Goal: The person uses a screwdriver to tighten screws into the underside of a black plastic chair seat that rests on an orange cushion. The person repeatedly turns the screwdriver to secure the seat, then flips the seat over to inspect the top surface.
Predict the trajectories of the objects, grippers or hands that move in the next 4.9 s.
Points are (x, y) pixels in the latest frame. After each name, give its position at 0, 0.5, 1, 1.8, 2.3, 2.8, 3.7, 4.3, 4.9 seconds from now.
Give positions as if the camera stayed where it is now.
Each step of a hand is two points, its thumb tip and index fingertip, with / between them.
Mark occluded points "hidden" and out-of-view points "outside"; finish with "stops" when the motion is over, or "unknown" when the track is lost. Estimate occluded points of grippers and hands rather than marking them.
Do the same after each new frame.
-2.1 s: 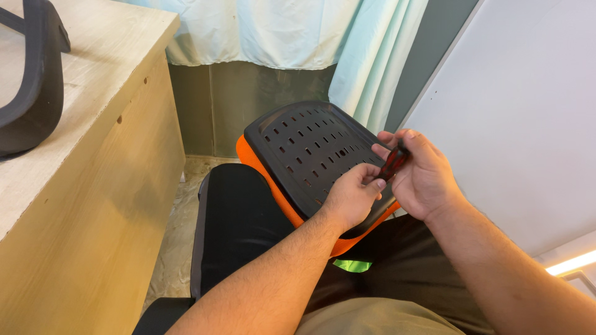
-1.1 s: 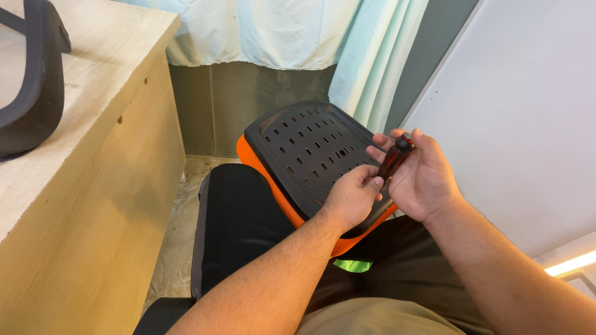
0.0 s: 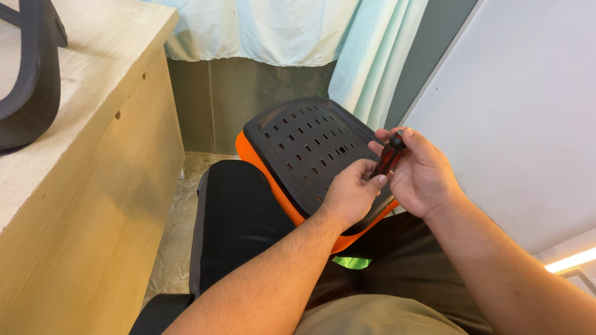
right hand: (409, 129)/(395, 132) (408, 130)/(398, 131) (400, 149)/(378, 139) (391, 146)/(395, 144) (394, 148)/(394, 136) (406, 150)/(388, 137) (386, 142)/(381, 126) (390, 136)/(382, 130) (391, 133)/(391, 130)

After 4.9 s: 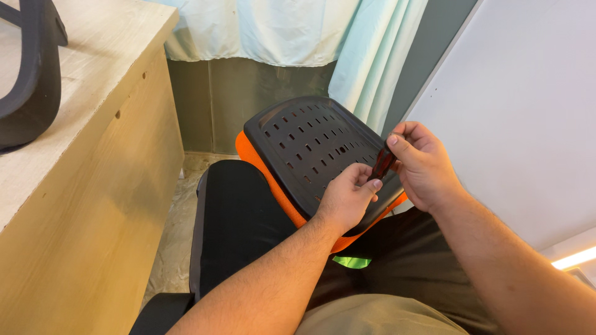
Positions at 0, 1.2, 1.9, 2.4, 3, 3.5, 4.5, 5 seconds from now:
red and black screwdriver: (381, 167) (385, 166) (393, 172) (400, 176) (391, 175) (386, 164) (408, 176) (391, 183)
black perforated plastic seat shell: (320, 153) (320, 153) (324, 154) (327, 154) (335, 148) (335, 142) (353, 144) (352, 149)
orange seat cushion: (278, 191) (278, 191) (278, 191) (278, 191) (290, 188) (357, 203) (367, 212) (352, 214)
left hand: (378, 183)/(376, 179) (378, 181)/(379, 177) (326, 213)/(321, 203) (356, 203)/(347, 209) (363, 203)/(364, 176) (326, 184)/(335, 163) (361, 178)/(358, 159) (340, 163)/(331, 151)
right hand: (393, 134)/(392, 130) (392, 139)/(393, 133) (398, 153)/(407, 142) (407, 160)/(416, 157) (402, 168)/(408, 160) (398, 172)/(398, 157) (411, 180)/(412, 170) (393, 189)/(391, 179)

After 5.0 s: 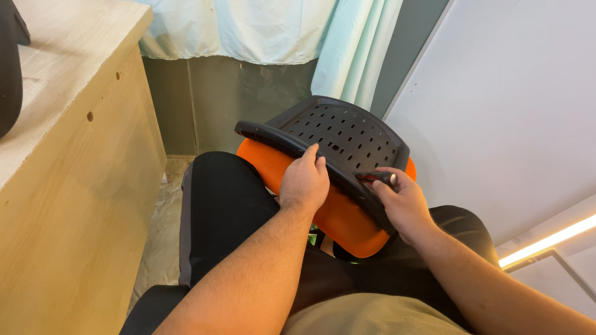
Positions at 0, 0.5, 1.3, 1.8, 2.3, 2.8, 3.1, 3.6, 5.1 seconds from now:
red and black screwdriver: (374, 177) (375, 178) (350, 169) (363, 177) (360, 175) (351, 164) (349, 163) (350, 163) (358, 170)
black perforated plastic seat shell: (333, 144) (341, 142) (346, 150) stops
orange seat cushion: (335, 209) (299, 184) (285, 175) stops
left hand: (323, 159)/(314, 148) (363, 193)/(361, 164) (350, 179)/(347, 164) (360, 186)/(359, 175) (358, 184)/(356, 174) (350, 173)/(346, 162) (350, 172)/(346, 163) (350, 172)/(345, 161) (356, 179)/(351, 166)
right hand: (377, 183)/(375, 173) (369, 182)/(366, 171) (358, 214)/(355, 209) (366, 217)/(367, 215) (361, 216)/(359, 212) (354, 222)/(355, 219) stops

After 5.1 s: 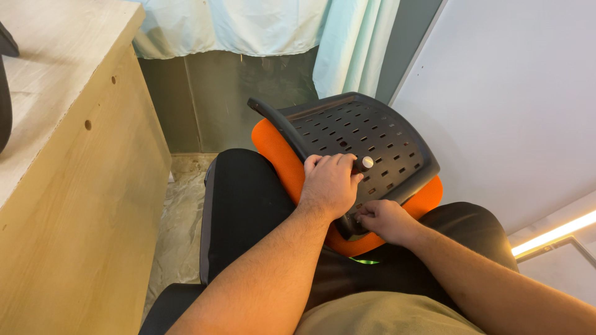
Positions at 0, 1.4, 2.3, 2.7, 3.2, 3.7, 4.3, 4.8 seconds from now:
red and black screwdriver: (361, 165) (363, 168) (385, 178) (412, 174) (399, 180) (406, 181) (405, 181) (400, 177)
left hand: (359, 174)/(353, 162) (360, 177)/(357, 166) (379, 186)/(379, 170) (376, 188)/(373, 181) (359, 202)/(362, 202) (350, 213)/(352, 210) (351, 215)/(353, 210) (369, 214)/(359, 209)
right hand: (359, 219)/(360, 219) (361, 211)/(365, 214) (367, 199)/(372, 182) (402, 174)/(402, 167) (393, 181)/(399, 171) (402, 180)/(409, 173) (397, 181)/(403, 175) (387, 179)/(396, 171)

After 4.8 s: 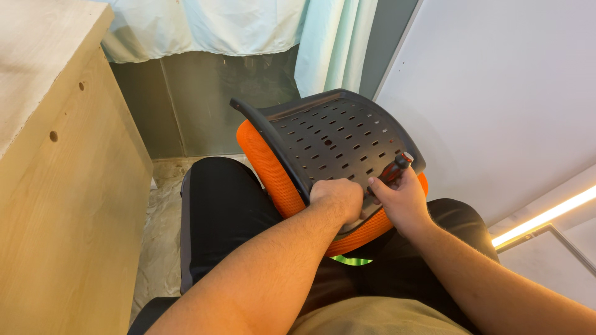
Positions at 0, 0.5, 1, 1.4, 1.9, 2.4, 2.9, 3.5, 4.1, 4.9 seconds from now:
red and black screwdriver: (386, 178) (377, 186) (374, 179) (371, 176) (369, 176) (367, 174) (368, 175) stops
left hand: (355, 217)/(345, 213) (371, 208)/(359, 193) (375, 198)/(366, 188) (371, 196)/(363, 186) (369, 195)/(361, 182) (368, 190)/(364, 175) (367, 191)/(365, 178) (371, 194)/(365, 177) (367, 192)/(364, 180) (368, 193)/(365, 183)
right hand: (373, 180)/(381, 172) (385, 166)/(388, 159) (388, 162)/(381, 145) (389, 157)/(376, 145) (383, 153)/(374, 148) (387, 157)/(377, 152) (391, 156)/(376, 155) (386, 157)/(378, 158) (387, 157)/(378, 155) (386, 158)/(379, 161)

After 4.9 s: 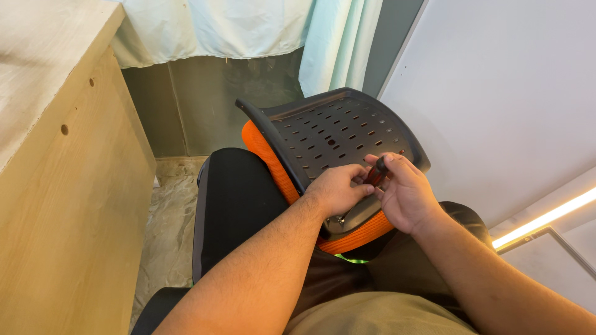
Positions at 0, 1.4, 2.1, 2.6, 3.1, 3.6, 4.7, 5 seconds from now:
right hand: (390, 156)/(383, 158) (392, 158)/(378, 156) (388, 159)/(380, 158) (389, 159)/(376, 157) (390, 159)/(376, 156) (390, 161)/(373, 157) (383, 159)/(371, 156) (381, 158)/(368, 154)

